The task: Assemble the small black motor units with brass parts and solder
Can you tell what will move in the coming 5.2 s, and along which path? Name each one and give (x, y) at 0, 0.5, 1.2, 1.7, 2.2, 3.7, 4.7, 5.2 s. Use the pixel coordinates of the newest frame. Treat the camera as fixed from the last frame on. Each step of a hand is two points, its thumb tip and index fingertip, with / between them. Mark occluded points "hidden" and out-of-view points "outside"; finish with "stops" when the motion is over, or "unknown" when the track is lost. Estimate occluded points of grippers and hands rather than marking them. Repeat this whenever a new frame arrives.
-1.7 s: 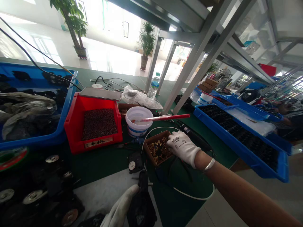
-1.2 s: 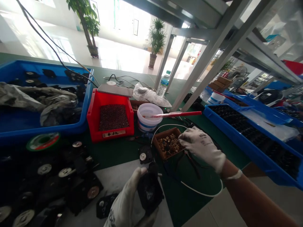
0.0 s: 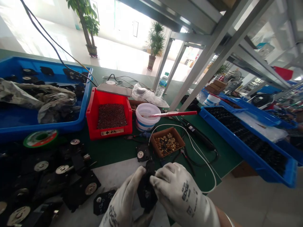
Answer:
black motor housing: (147, 189) (148, 189) (147, 186) (146, 188) (146, 191) (140, 185) (141, 178) (143, 178)
left hand: (142, 196)/(139, 170) (142, 196)/(138, 170) (142, 194)/(138, 168) (144, 194)/(141, 170) (143, 195)/(140, 172) (142, 194)/(139, 184) (136, 188)/(139, 184) (138, 188)/(123, 162)
right hand: (158, 180)/(152, 180) (171, 139)/(175, 141) (167, 153)/(164, 152) (158, 180)/(151, 180) (153, 179)/(150, 162) (150, 173)/(144, 165) (151, 170)/(144, 163) (172, 140)/(169, 140)

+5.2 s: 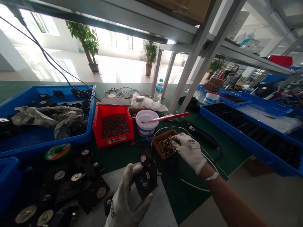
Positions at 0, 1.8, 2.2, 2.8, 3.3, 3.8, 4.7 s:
black motor housing: (146, 178) (146, 191) (144, 188) (143, 190) (146, 186) (146, 184) (143, 182)
left hand: (143, 189)/(126, 165) (151, 198)/(145, 176) (147, 192)/(138, 173) (147, 193)/(137, 174) (146, 193)/(143, 175) (145, 192)/(141, 177) (149, 192)/(148, 188)

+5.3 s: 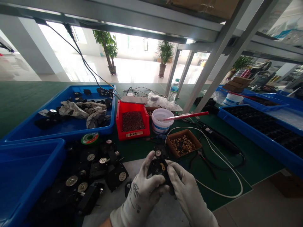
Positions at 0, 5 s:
black motor housing: (160, 172) (141, 161)
left hand: (165, 185)/(162, 183) (148, 164)/(127, 150)

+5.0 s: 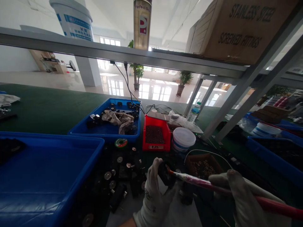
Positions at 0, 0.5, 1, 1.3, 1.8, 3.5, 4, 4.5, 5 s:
black motor housing: (167, 173) (165, 176) (156, 170) (163, 185) outside hidden hidden hidden (137, 215)
red-handled brush: hidden (228, 140) (211, 137) stops
dirty grey rag: (118, 120) (118, 120) (118, 120) (118, 120) (118, 120) (113, 120) (99, 118) (100, 114) (95, 120)
small brass link: hidden (167, 169) (165, 166) (177, 187) outside hidden hidden hidden hidden
left hand: (172, 178)/(156, 160) (170, 180)/(152, 161) (169, 178)/(150, 159) (175, 204)/(153, 173) outside/(129, 218) (86, 139)/(92, 128) (105, 115)/(106, 112) (106, 120)/(103, 114) (103, 126)/(99, 119)

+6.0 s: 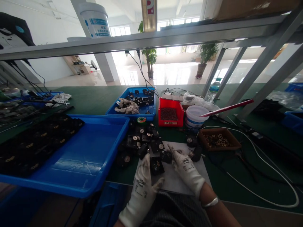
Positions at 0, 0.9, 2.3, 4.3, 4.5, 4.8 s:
black motor housing: (156, 166) (154, 170) (157, 193) (157, 199) (159, 203) (159, 209)
black motor cover plate: (166, 156) (169, 164) (160, 188) hidden hidden hidden
blue connector with white cable: hidden hidden hidden (230, 179) (213, 196) (171, 213)
left hand: (161, 177)/(148, 155) (158, 178)/(143, 154) (156, 207)/(150, 170) (156, 197)/(154, 181) (156, 201)/(156, 183) (159, 210)/(159, 189)
right hand: (174, 159)/(167, 145) (176, 161)/(168, 154) (163, 183)/(155, 179) (230, 182)/(216, 173) (215, 196)/(201, 182) (178, 204)/(169, 193)

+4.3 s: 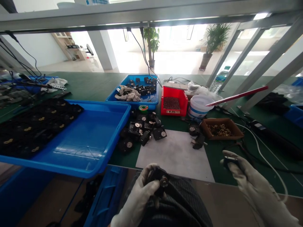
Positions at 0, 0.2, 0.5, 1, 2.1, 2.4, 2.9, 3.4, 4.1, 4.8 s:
black motor housing: (158, 182) (160, 185) (160, 190) (159, 191) (162, 195) (165, 189) (169, 182) (162, 192) (165, 188) (165, 193)
blue connector with white cable: (232, 165) (214, 179) (175, 193) (172, 192) (179, 191) (184, 189) (185, 183) (179, 186) (181, 192) (179, 193)
left hand: (160, 178)/(156, 166) (159, 182)/(158, 167) (162, 190)/(161, 173) (161, 192)/(162, 174) (166, 201)/(168, 180) (164, 186)/(163, 176) (167, 184)/(166, 171) (161, 211)/(170, 176) (167, 189)/(166, 175) (172, 195)/(172, 178)
right hand: (232, 168)/(217, 159) (217, 179)/(203, 167) (181, 185)/(172, 175) (176, 183)/(167, 170) (164, 198)/(162, 179) (172, 186)/(172, 176) (173, 176)/(171, 178) (170, 191)/(170, 191) (185, 180)/(178, 178) (181, 182)/(173, 182)

